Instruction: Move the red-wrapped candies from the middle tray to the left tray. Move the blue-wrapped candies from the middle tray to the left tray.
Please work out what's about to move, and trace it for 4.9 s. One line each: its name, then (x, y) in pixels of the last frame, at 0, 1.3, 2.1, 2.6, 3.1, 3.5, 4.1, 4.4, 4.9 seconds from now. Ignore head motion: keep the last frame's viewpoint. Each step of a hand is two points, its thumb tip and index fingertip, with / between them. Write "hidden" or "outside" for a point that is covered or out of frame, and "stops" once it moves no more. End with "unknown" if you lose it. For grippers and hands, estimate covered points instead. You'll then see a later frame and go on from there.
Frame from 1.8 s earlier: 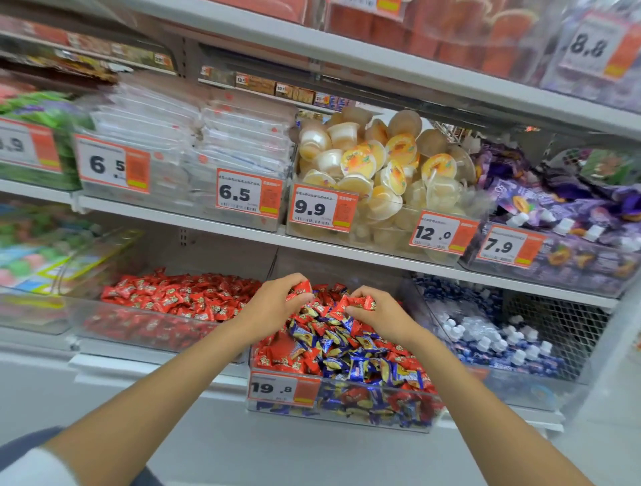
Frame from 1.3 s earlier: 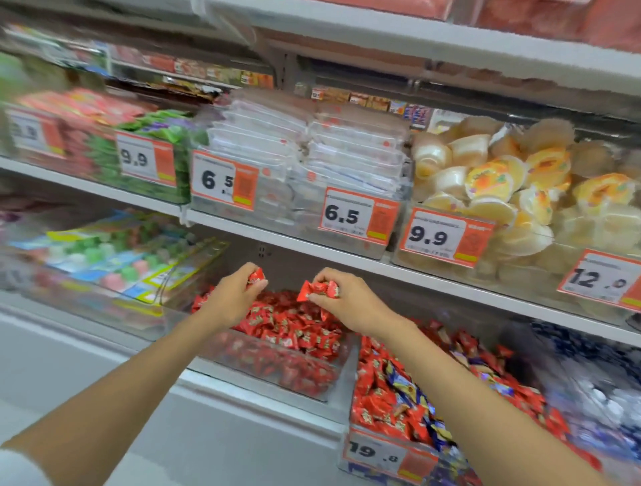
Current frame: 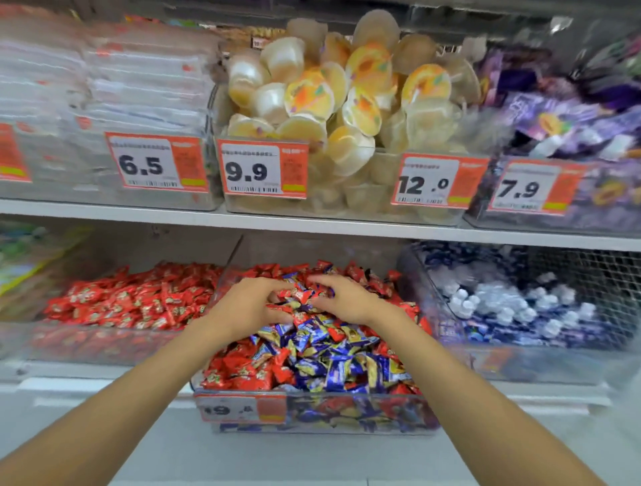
handful of red-wrapped candies: hidden (273, 314) (275, 313) (271, 293) (282, 298) (272, 323) (265, 319) (266, 318) (269, 346)
handful of red-wrapped candies: hidden (358, 281) (381, 285) (365, 295) (405, 327) (396, 325) (391, 337) (397, 327) (395, 314)
left hand: (296, 320)/(298, 284) (288, 331)/(291, 321) (294, 332)/(297, 319) (294, 300)/(285, 307) (302, 299)/(304, 306) (295, 346)/(283, 332) (285, 339)/(270, 324) (286, 327)/(282, 327) (289, 378)/(297, 352)
right hand: (311, 300)/(308, 281) (347, 282)/(353, 281) (363, 291)/(363, 287) (343, 303)/(363, 302) (379, 342)/(391, 339) (371, 336)/(388, 341) (368, 352)/(386, 350) (372, 338)/(379, 341) (373, 317)/(380, 321)

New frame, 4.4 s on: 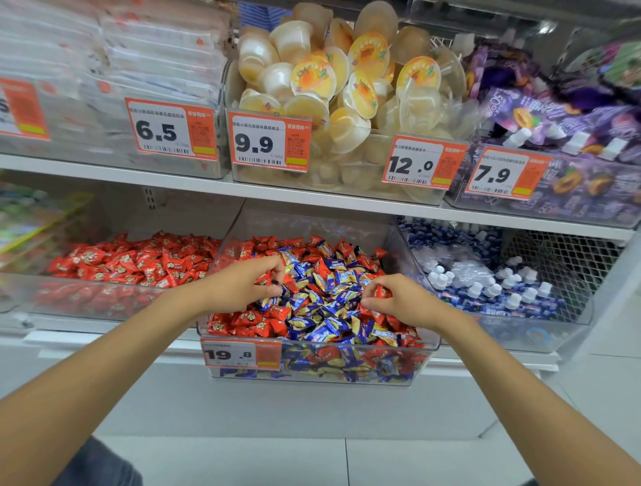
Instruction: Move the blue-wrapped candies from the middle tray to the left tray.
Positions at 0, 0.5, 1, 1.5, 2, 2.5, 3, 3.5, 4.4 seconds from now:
handful of red-wrapped candies: (265, 279) (267, 304) (271, 274) (214, 246) (94, 224) hidden hidden hidden hidden
handful of red-wrapped candies: (381, 293) (380, 281) (390, 266) (328, 241) (168, 220) hidden hidden hidden hidden
left hand: (283, 287)/(280, 286) (284, 330)/(291, 311) (289, 281)/(289, 284) (239, 248)/(242, 251) (115, 224)/(113, 226) (202, 250)/(205, 235) (219, 262)/(223, 240) (234, 260)/(226, 224) (295, 281)/(291, 283)
right hand: (359, 301)/(364, 304) (360, 283)/(366, 288) (368, 265)/(373, 275) (304, 244)/(311, 253) (143, 228)/(153, 229) (255, 253)/(248, 250) (218, 333)/(222, 284) (336, 277)/(342, 254) (369, 246)/(358, 238)

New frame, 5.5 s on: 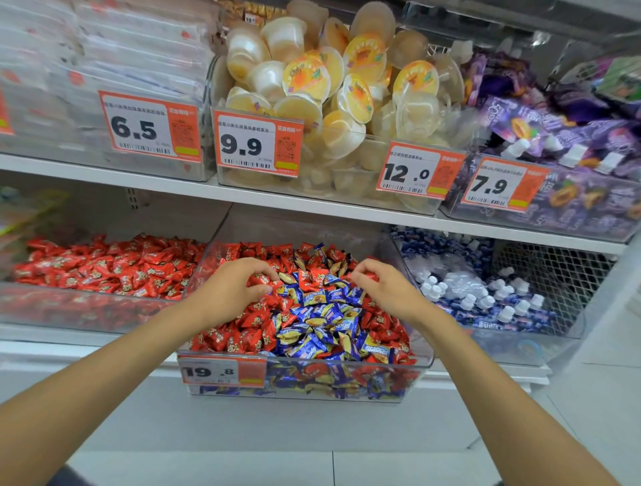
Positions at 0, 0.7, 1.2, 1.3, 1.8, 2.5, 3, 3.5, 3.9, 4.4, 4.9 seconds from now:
handful of red-wrapped candies: (259, 281) (265, 294) (265, 284) (260, 299) (257, 309) (249, 281) (92, 240) hidden hidden hidden hidden
handful of red-wrapped candies: (369, 276) (321, 273) (357, 265) (356, 269) (302, 304) (335, 276) (198, 231) hidden hidden hidden hidden
left hand: (273, 285)/(280, 277) (273, 303)/(273, 291) (279, 287)/(270, 292) (282, 319)/(271, 303) (270, 324)/(276, 306) (269, 283)/(274, 279) (109, 244)/(106, 243) (170, 252)/(183, 237) (197, 270)/(209, 249) (200, 267)/(206, 248) (279, 287)/(287, 260)
right hand: (349, 274)/(350, 283) (307, 283)/(314, 280) (341, 261)/(330, 267) (336, 265)/(330, 275) (284, 320)/(278, 302) (318, 277)/(313, 269) (175, 238)/(182, 239) (222, 259)/(214, 243) (200, 348)/(201, 312) (278, 295)/(291, 262) (336, 283)/(351, 238)

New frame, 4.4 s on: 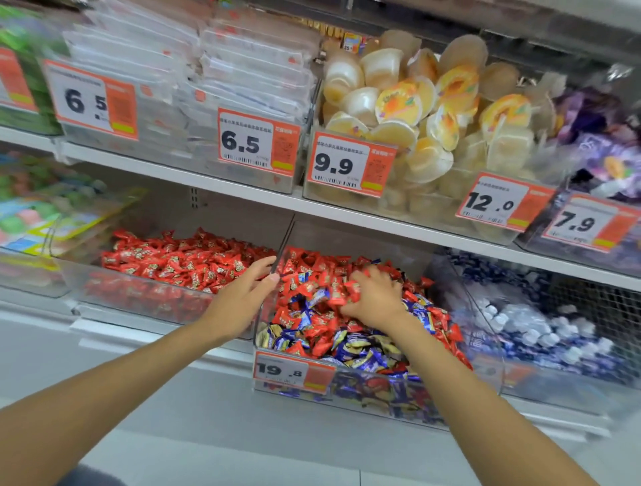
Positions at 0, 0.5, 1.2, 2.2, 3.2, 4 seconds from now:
handful of red-wrapped candies: hidden (337, 294) (353, 301) (343, 287) (359, 289) (356, 306)
handful of red-wrapped candies: hidden (422, 295) (421, 271) (435, 282) (431, 302) (412, 286)
left hand: (277, 273)/(279, 255) (347, 301)/(355, 275) (358, 309)/(354, 299) (354, 290)/(358, 290) (369, 291)/(374, 293) (372, 327)/(370, 320)
right hand: (337, 307)/(349, 276) (400, 303)/(415, 259) (412, 273)/(403, 259) (423, 282)/(418, 270) (411, 308)/(415, 300) (393, 290)/(392, 278)

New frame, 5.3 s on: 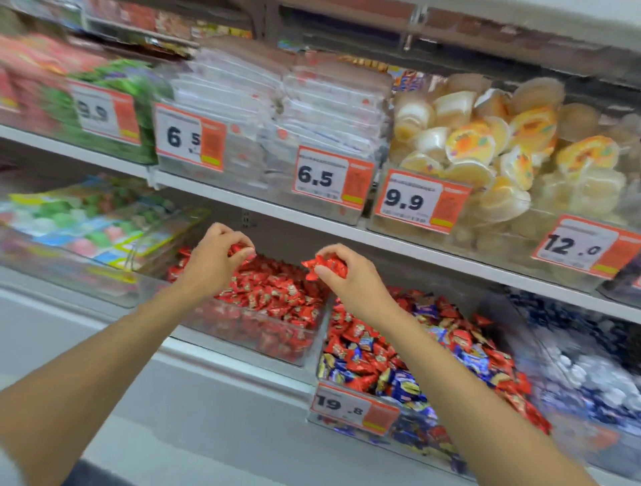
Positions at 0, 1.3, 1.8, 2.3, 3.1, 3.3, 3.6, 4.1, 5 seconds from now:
handful of red-wrapped candies: hidden hidden (393, 333) (390, 323) (371, 292) (385, 307) (385, 322) (387, 324) (371, 365)
handful of red-wrapped candies: hidden hidden hidden hidden hidden (445, 326) (469, 334) (431, 351) (432, 347)
left hand: (252, 252)/(253, 252) (391, 332)/(385, 314) (404, 352)/(408, 310) (404, 334)/(397, 322) (390, 302)/(398, 285) (402, 321)/(404, 322) (391, 327)/(399, 327) (399, 338)/(393, 334) (384, 388)/(376, 372)
right hand: (317, 267)/(315, 259) (422, 327)/(415, 306) (438, 332)/(440, 311) (449, 318)/(449, 300) (396, 345)/(395, 335) (430, 328)/(421, 305) (457, 332)/(439, 319) (412, 359)/(413, 356) (412, 352)/(417, 359)

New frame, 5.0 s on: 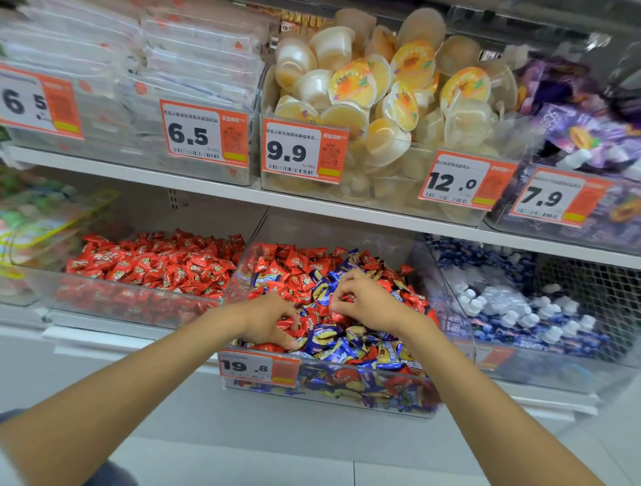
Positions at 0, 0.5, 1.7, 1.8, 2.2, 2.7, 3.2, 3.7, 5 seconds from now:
handful of red-wrapped candies: (287, 325) (293, 279) (251, 234) (251, 234) (250, 235) (251, 238) (227, 234) (120, 220) hidden
handful of red-wrapped candies: (346, 300) (366, 279) (334, 261) (325, 253) (295, 268) (315, 262) (312, 251) (198, 222) hidden
left hand: (298, 344)/(295, 331) (306, 288)/(305, 279) (267, 238)/(268, 227) (268, 238)/(269, 227) (268, 238)/(267, 226) (268, 241)/(267, 230) (246, 237)/(248, 222) (139, 224)/(137, 214) (308, 302)/(308, 275)
right hand: (328, 307)/(332, 312) (353, 272)/(357, 283) (320, 264)/(313, 258) (311, 250)/(305, 245) (280, 277)/(288, 259) (306, 264)/(300, 258) (305, 253)/(299, 249) (198, 230)/(183, 221) (362, 290)/(359, 279)

